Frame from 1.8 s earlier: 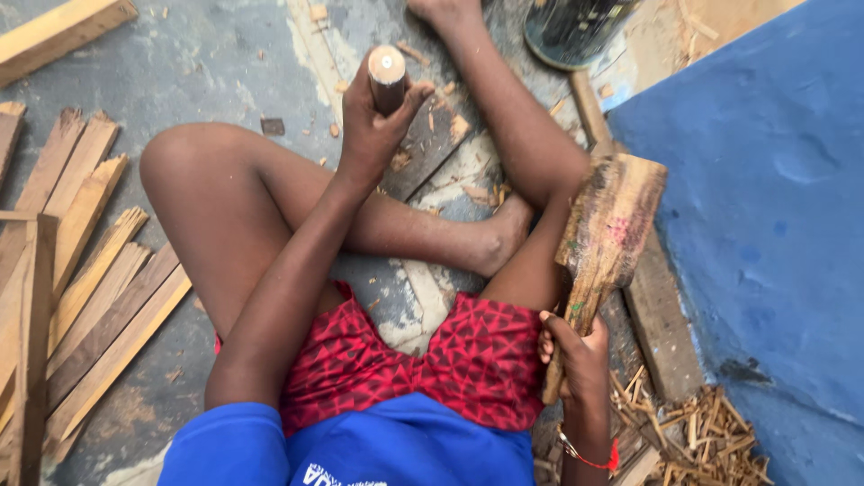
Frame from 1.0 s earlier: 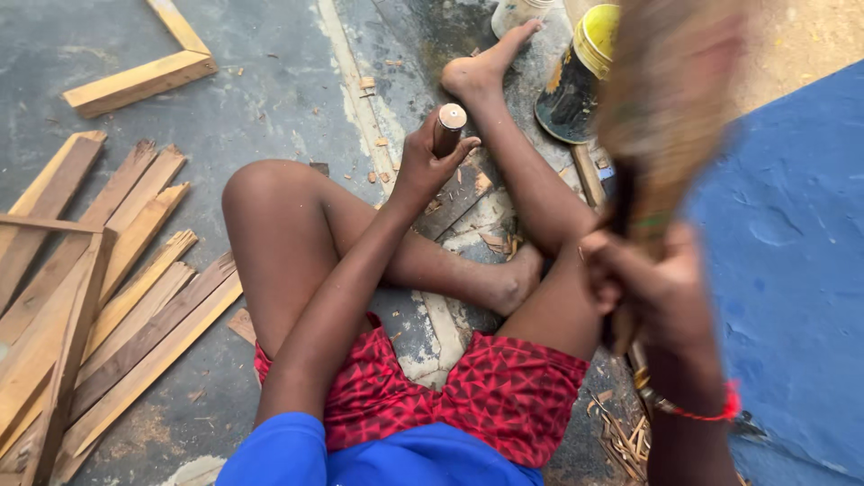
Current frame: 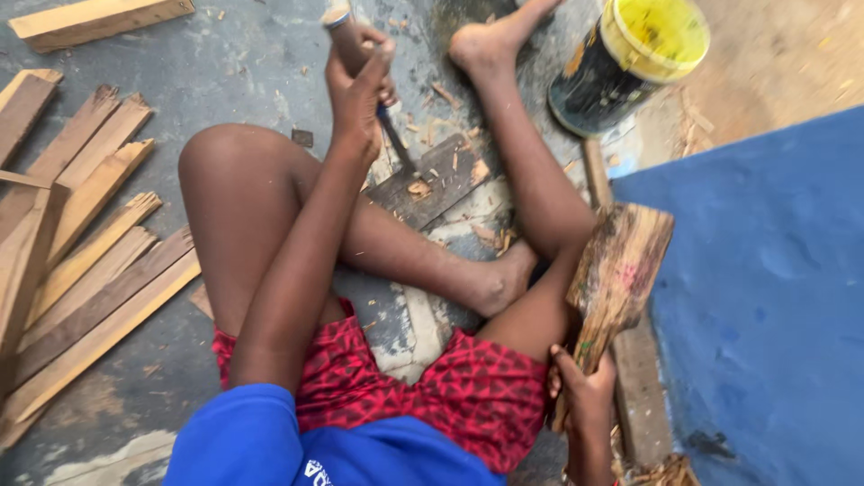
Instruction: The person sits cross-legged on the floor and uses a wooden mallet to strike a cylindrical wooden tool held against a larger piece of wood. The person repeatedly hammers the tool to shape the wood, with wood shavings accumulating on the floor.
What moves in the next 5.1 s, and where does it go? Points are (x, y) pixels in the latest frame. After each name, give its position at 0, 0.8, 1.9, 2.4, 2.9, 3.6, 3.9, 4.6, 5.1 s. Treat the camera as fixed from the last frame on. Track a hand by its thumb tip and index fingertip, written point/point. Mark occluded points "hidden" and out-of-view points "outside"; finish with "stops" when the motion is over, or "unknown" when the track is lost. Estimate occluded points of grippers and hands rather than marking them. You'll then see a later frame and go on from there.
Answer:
flat wooden mallet: (613, 290) (607, 287) (715, 236) (589, 197) (528, 160) (615, 277) (608, 273) stops
chisel with round wooden handle: (370, 89) (415, 123) (472, 122) (474, 124) (475, 112) (477, 96) (422, 114) (416, 116) (444, 130)
left hand: (389, 53)/(376, 48) (455, 106)/(447, 96) (507, 139)/(489, 127) (507, 138)/(496, 111) (511, 137)/(505, 109) (510, 110)/(499, 91) (466, 122)/(455, 111) (466, 104)/(440, 105) (490, 121)/(464, 130)
right hand: (553, 353)/(567, 352) (551, 345)/(567, 340) (612, 331)/(627, 325) (561, 297)/(568, 278) (513, 272)/(530, 269) (567, 336)/(584, 335) (564, 336)/(583, 329) (564, 335)/(580, 318) (565, 333)/(581, 321)

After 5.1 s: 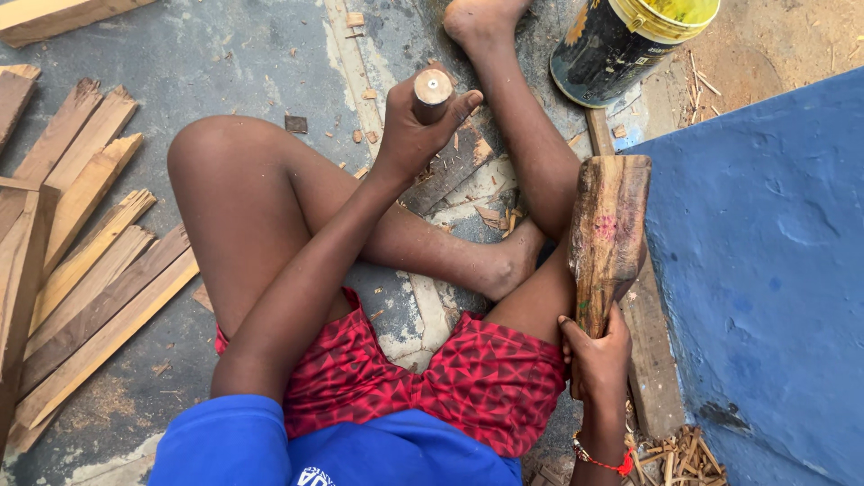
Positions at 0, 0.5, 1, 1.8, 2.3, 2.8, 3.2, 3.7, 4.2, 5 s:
flat wooden mallet: (605, 250) (605, 248) (603, 249) (597, 251) (614, 255) (634, 265) stops
chisel with round wooden handle: (429, 109) (458, 105) (449, 97) (437, 105) (438, 109) (446, 117) (462, 115) (449, 108) (451, 114) (404, 96)
left hand: (478, 98)/(450, 109) (493, 108)/(476, 97) (485, 96)/(475, 85) (472, 96)/(448, 104) (475, 100)/(457, 103) (484, 115)/(459, 109) (500, 131)/(480, 114) (490, 114)/(464, 115) (490, 116)/(464, 122) (430, 59)/(419, 74)

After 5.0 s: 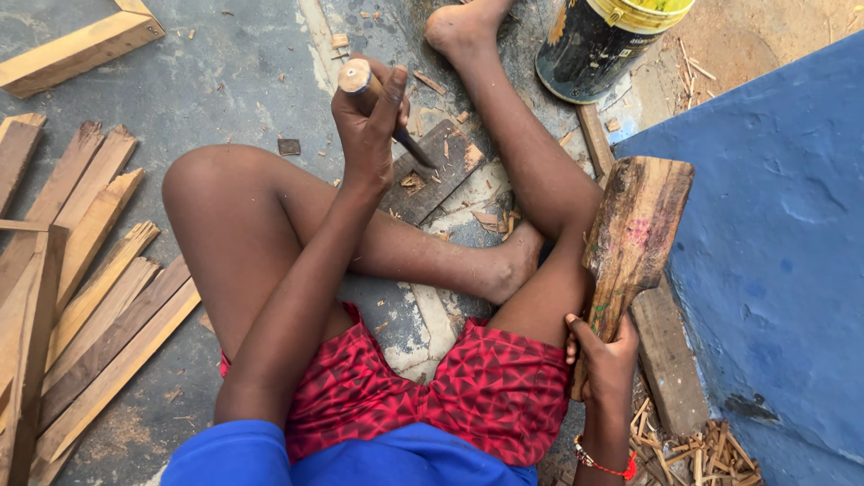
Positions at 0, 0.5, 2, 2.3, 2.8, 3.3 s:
flat wooden mallet: (629, 252) (630, 251) (609, 183) (609, 173) (530, 164) outside
chisel with round wooden handle: (383, 115) (411, 124) (452, 119) (453, 116) (462, 107) (473, 110)
left hand: (404, 77)/(396, 93) (449, 109)/(435, 128) (485, 118)/(470, 116) (487, 116)/(473, 115) (492, 116)/(481, 105) (497, 111)/(487, 89)
right hand: (570, 319)/(588, 309) (573, 317)/(589, 307) (526, 336)/(545, 296) (561, 291)/(572, 269) (523, 291)/(536, 279) (592, 221)/(613, 231)

